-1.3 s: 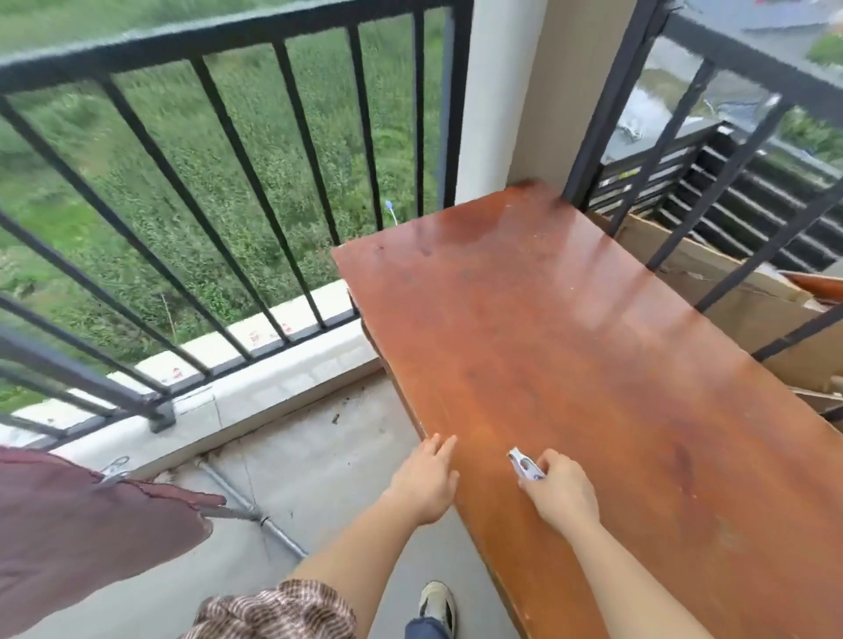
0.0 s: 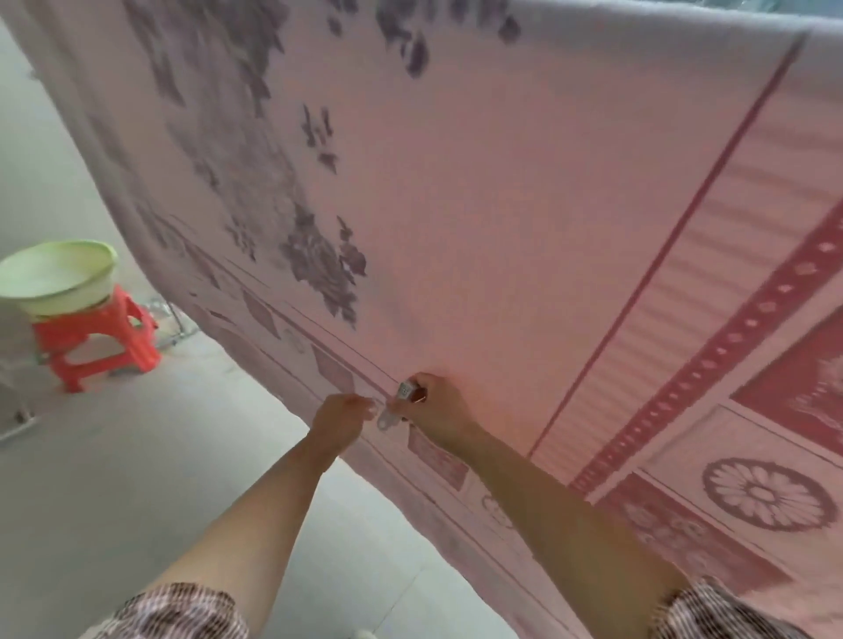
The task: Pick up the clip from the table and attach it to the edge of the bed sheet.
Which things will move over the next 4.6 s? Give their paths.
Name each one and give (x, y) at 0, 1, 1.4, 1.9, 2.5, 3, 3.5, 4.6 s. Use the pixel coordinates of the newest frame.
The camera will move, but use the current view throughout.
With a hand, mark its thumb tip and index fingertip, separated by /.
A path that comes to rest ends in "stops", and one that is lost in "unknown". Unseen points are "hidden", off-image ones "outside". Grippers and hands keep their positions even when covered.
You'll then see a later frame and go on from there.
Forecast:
gray plastic clip: (398, 403) (37, 157) (29, 130) (25, 130) (63, 165) (80, 165) (87, 162) (97, 164)
left hand: (369, 407)/(374, 415) (30, 155)/(35, 174) (20, 126)/(26, 136) (20, 138)/(19, 134) (56, 165)/(62, 168) (77, 168)/(77, 166) (78, 165)/(87, 164) (89, 163)/(102, 164)
right hand: (385, 401)/(400, 405) (35, 164)/(38, 157) (32, 131)/(23, 125) (47, 127)/(47, 128) (75, 141)/(85, 145) (87, 144)/(77, 138) (83, 137)/(68, 132) (89, 147)/(75, 138)

